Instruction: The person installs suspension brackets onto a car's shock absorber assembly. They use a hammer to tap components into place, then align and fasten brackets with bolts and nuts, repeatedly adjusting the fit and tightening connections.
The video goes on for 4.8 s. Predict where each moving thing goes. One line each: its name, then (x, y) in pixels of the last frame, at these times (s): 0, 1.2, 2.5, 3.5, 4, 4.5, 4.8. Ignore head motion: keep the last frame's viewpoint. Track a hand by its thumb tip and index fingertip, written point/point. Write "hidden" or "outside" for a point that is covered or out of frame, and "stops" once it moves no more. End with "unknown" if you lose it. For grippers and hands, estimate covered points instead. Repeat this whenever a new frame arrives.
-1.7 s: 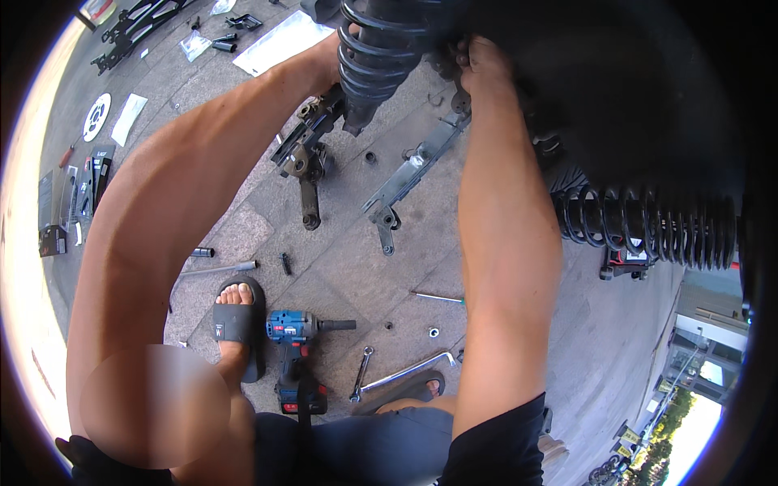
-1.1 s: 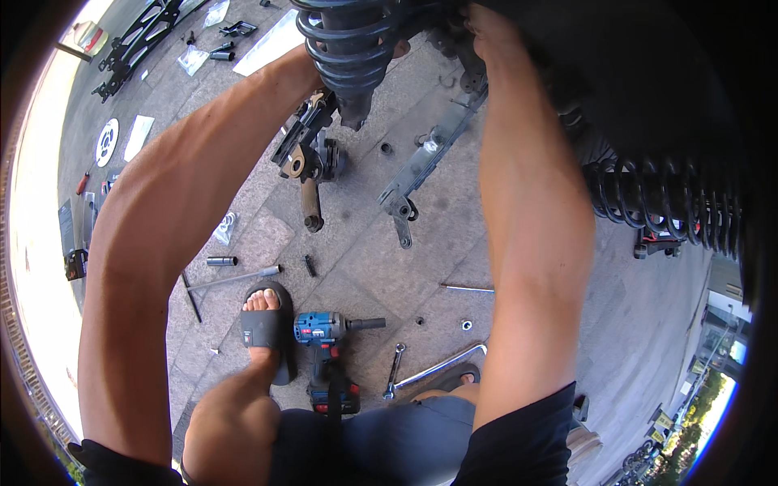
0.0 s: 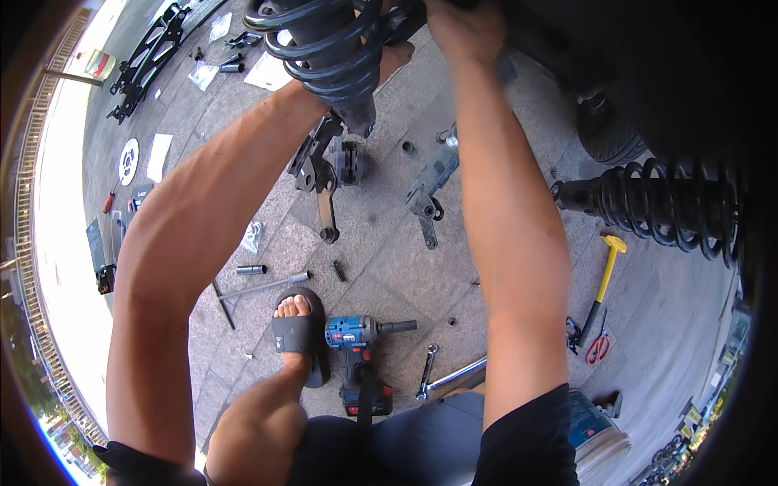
black metal swingarm: (323, 136) (331, 144) (339, 117) (393, 95) (359, 94) (371, 92) (381, 98)
black brake hose: hidden hidden (335, 96) (436, 60) (461, 73) (485, 54) (357, 99)
left hand: (402, 48)/(400, 1) (412, 48)/(415, 6) (387, 45)/(387, 40) (390, 59)/(404, 61) (389, 60)/(411, 60) (395, 49)/(417, 58) (279, 143)/(288, 134)
right hand: outside outside (315, 180)/(325, 167) (442, 142)/(419, 146) (422, 70)/(412, 77) (448, 61)/(435, 79) (436, 80)/(422, 84)

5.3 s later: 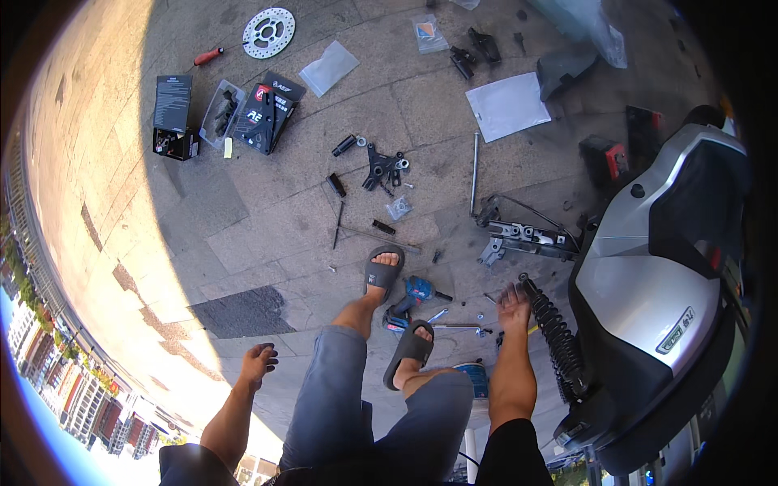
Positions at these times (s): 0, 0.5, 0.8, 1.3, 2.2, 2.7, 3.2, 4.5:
black metal swingarm: (541, 242) (541, 242) (541, 242) (541, 242) (541, 269) (550, 259) (544, 263) (543, 260)
black brake hose: (535, 211) (535, 211) (535, 211) (535, 211) (553, 251) (550, 254) (538, 250) (558, 235)
left hand: (271, 346)/(273, 343) (357, 116)/(371, 124) outside outside (559, 245)/(560, 254) (553, 250)/(553, 255) (557, 251)/(549, 251) (573, 244)/(561, 231)
right hand: (529, 290)/(515, 283) (444, 290)/(435, 295) (436, 278)/(427, 281) (495, 248)/(505, 268) (527, 257)/(536, 277) (542, 248)/(551, 274) (539, 249)/(533, 238) (558, 237)/(560, 238)

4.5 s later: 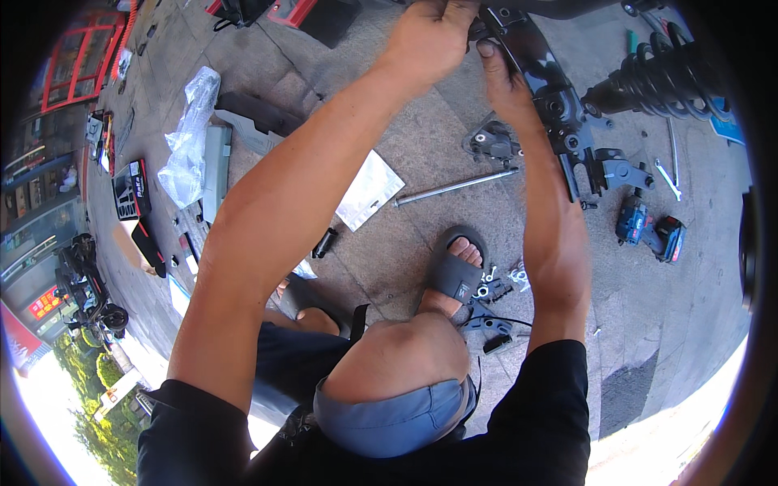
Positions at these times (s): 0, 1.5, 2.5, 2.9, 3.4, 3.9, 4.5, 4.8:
black metal swingarm: (537, 67) (556, 73) (555, 71) (546, 62) (540, 73) (512, 39) (477, 38) (465, 48)
black brake hose: (474, 30) (471, 34) (512, 40) (524, 60) (555, 64) (565, 65) (553, 71) (553, 68)
left hand: (467, 2)/(465, 28) (464, 13)/(474, 34) (501, 10)/(506, 24) (489, 36)/(505, 36) (516, 68)/(531, 47) (524, 70)/(542, 53) (512, 37)/(532, 41) (515, 33)/(535, 57)
right hand: (475, 44)/(476, 32) (481, 40)/(468, 37) (516, 32)/(503, 52) (550, 34)/(513, 36) (584, 40)/(544, 38) (600, 52)/(550, 54) (576, 58)/(538, 64) (569, 55)/(534, 67)

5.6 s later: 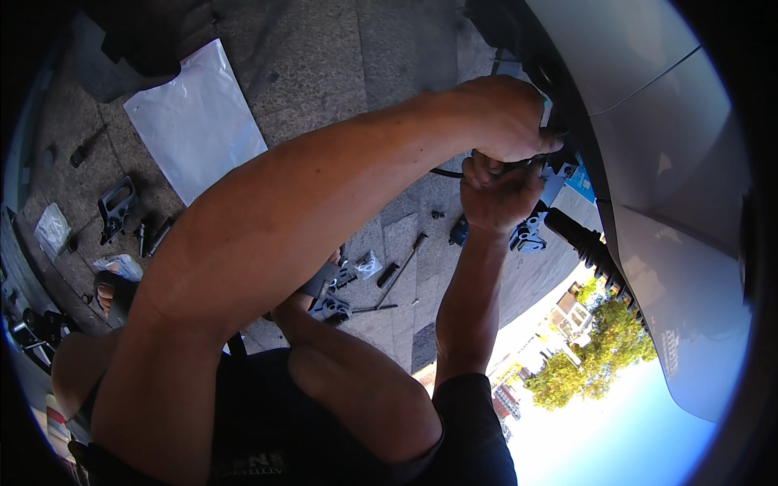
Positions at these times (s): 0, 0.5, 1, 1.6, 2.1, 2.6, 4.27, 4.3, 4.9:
black metal swingarm: (553, 185) (553, 185) (553, 185) (558, 216) (556, 212) (528, 161) (529, 153) (528, 151) (533, 155)
black brake hose: (520, 163) (515, 157) (493, 148) (499, 128) (492, 98) (493, 93) (483, 74) (484, 74) (489, 72)
left hand: (553, 146)/(511, 138) (546, 139)/(512, 129) (527, 131)/(487, 111) (538, 120)/(487, 100) (530, 94)/(497, 71) (525, 90)/(490, 72) (513, 52)/(522, 49) (514, 52)/(523, 49) (505, 46)/(516, 56)
right hand: (547, 169)/(512, 148) (540, 164)/(500, 145) (515, 156)/(483, 140) (507, 142)/(484, 132) (513, 130)/(492, 116) (477, 96)/(471, 94) (481, 85)/(489, 64) (481, 83)/(482, 64) (483, 90)/(501, 78)

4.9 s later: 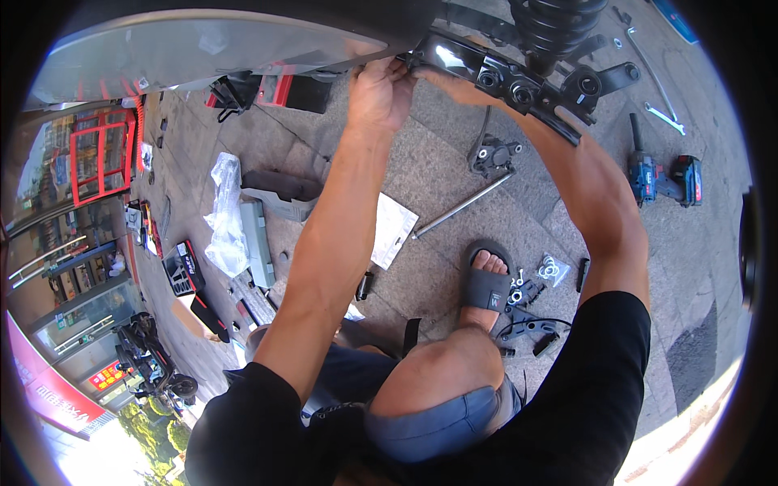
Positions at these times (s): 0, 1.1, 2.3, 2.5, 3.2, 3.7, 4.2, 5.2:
black metal swingarm: (464, 63) (459, 69) (464, 64) (464, 62) (461, 61) (455, 62) (451, 62) (446, 68)
black brake hose: (405, 63) (399, 72) (406, 67) (405, 65) (404, 66) (403, 66) (393, 67) (385, 60)
left hand: (380, 49)/(396, 38) (380, 41)/(390, 36) (398, 67)/(408, 63) (400, 67)/(402, 60) (393, 52)/(406, 49) (395, 52)/(403, 52) (382, 50)/(399, 51) (366, 39)/(386, 51)
right hand: (416, 74)/(422, 51) (407, 81)/(417, 61) (416, 73)/(423, 62) (416, 77)/(423, 61) (420, 78)/(423, 56) (417, 76)/(421, 52) (407, 76)/(417, 55) (408, 83)/(411, 62)

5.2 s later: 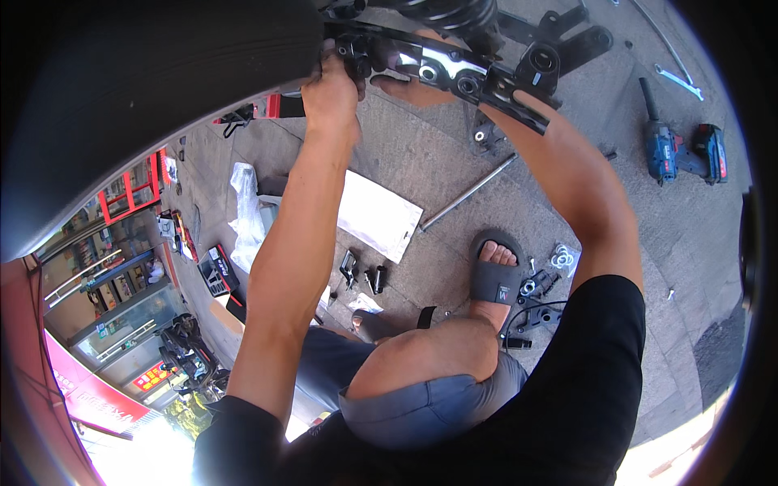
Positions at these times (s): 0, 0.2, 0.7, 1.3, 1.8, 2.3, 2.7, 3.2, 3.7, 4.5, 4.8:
black metal swingarm: (407, 61) (401, 56) (409, 49) (432, 39) (438, 41) (427, 35) (421, 46) (427, 43) (426, 38) (431, 37) (425, 37)
black brake hose: (350, 63) (349, 59) (352, 55) (366, 56) (373, 55) (366, 49) (370, 51) (372, 50) (365, 56) stops
left hand: (326, 47)/(350, 54) (325, 47)/(351, 55) (325, 48)/(349, 64) (363, 67)/(369, 61) (369, 69)/(367, 63) (360, 57)/(367, 51) (339, 46)/(362, 53) (336, 43)/(355, 50) (342, 48)/(355, 50) (357, 52)/(369, 49) (346, 49)/(368, 47)
right hand: (377, 82)/(376, 59) (376, 72)/(376, 52) (385, 65)/(384, 47) (400, 74)/(389, 59) (394, 66)/(399, 57) (396, 55)/(392, 32) (388, 63)/(380, 41) (385, 66)/(377, 37) (399, 63)/(388, 37) (381, 66)/(372, 36) (386, 69)/(370, 32)

